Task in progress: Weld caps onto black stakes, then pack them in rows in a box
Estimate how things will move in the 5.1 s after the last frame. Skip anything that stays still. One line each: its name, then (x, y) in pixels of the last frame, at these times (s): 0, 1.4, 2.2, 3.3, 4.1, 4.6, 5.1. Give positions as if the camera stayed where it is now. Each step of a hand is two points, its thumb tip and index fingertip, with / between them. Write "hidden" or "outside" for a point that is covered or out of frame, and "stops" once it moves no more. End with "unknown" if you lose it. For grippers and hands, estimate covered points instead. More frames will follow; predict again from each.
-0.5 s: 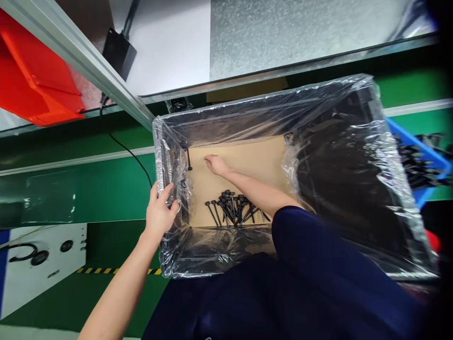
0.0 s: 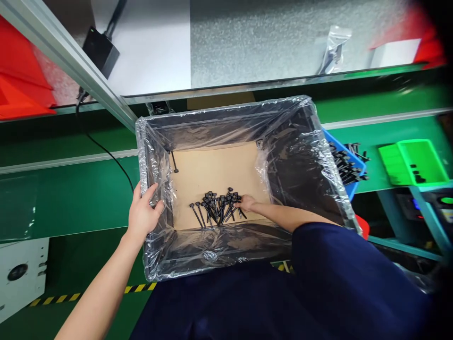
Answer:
black capped stake: (239, 205) (174, 161) stops
right hand: (233, 205)/(237, 204) (173, 161)/(174, 161) (222, 191)/(227, 192) unknown

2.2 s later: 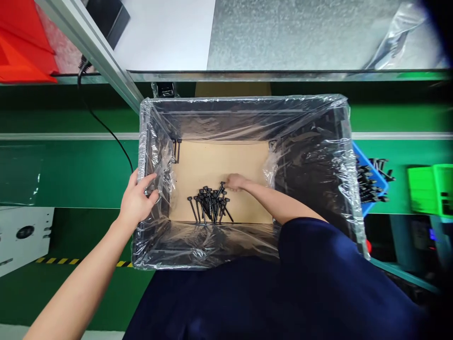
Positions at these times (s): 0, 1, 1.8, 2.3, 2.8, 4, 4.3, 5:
black capped stake: hidden hidden hidden hidden hidden (199, 163) (195, 163) (182, 152)

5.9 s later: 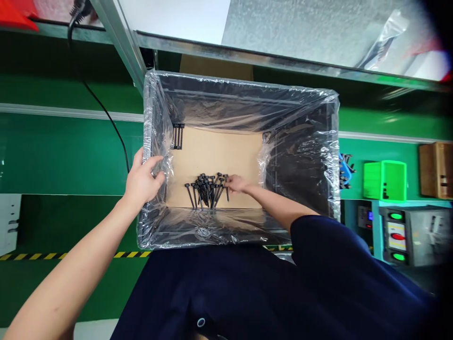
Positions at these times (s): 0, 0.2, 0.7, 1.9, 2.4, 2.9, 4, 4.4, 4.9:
black capped stake: (227, 187) (213, 143) (186, 136) stops
black capped stake: hidden hidden hidden (219, 194) (221, 190) (201, 145) (187, 135) stops
black capped stake: hidden hidden hidden hidden hidden hidden hidden (217, 178) (217, 136)
right hand: (223, 183)/(226, 185) (210, 148)/(209, 149) (187, 143)/(184, 142) (222, 168)/(223, 171) (216, 188)/(219, 187) (201, 142)/(201, 141) (215, 165)/(220, 170) (211, 172)/(214, 173) (216, 147)/(216, 146)

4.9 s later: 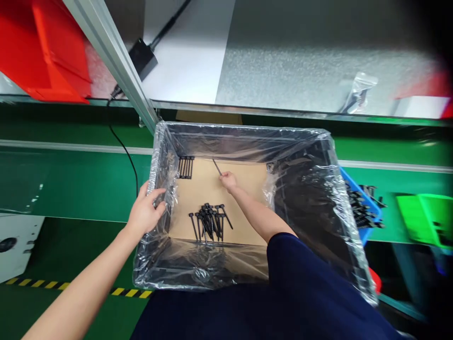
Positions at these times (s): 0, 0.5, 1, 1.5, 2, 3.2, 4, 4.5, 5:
black capped stake: (217, 168) (197, 165) (193, 167) stops
black capped stake: (226, 216) (226, 216) (226, 216) (226, 216) (227, 197) (196, 167) stops
black capped stake: hidden hidden hidden hidden hidden (221, 222) (224, 202) (203, 170) (198, 168)
right hand: (219, 177)/(220, 175) (197, 171)/(197, 171) (193, 169)/(192, 172) (229, 202)/(229, 205) (229, 200)/(228, 199) (201, 169)/(204, 171) (225, 199)/(225, 199) (202, 176)/(200, 176) (199, 175)/(197, 175)

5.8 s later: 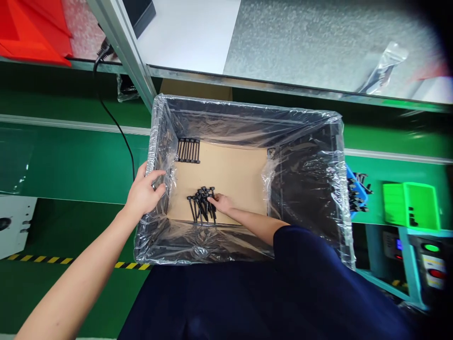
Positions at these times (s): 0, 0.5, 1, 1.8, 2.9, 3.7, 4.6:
black capped stake: (213, 198) (209, 173) (205, 150) stops
black capped stake: hidden hidden (203, 162) (206, 158) (205, 150) stops
black capped stake: hidden hidden (227, 196) (227, 196) (227, 196) (225, 197) (207, 150)

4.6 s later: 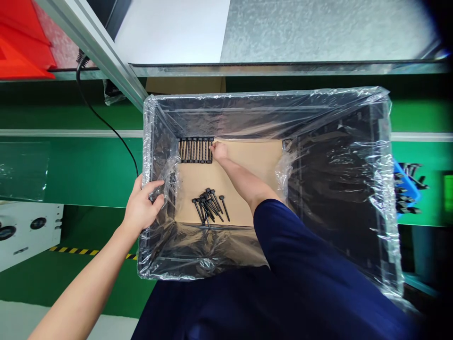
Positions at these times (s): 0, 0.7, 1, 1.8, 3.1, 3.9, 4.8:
black capped stake: (225, 208) (224, 209) (225, 179) (215, 151) stops
black capped stake: hidden hidden hidden hidden hidden (211, 198) (228, 178)
black capped stake: hidden hidden hidden hidden hidden (216, 210) (237, 188)
right hand: (210, 146)/(210, 149) (224, 207)/(225, 207) (229, 179)/(227, 177) (218, 155)/(213, 152) (222, 152)/(222, 153) (208, 206)/(213, 196) (227, 183)/(231, 183)

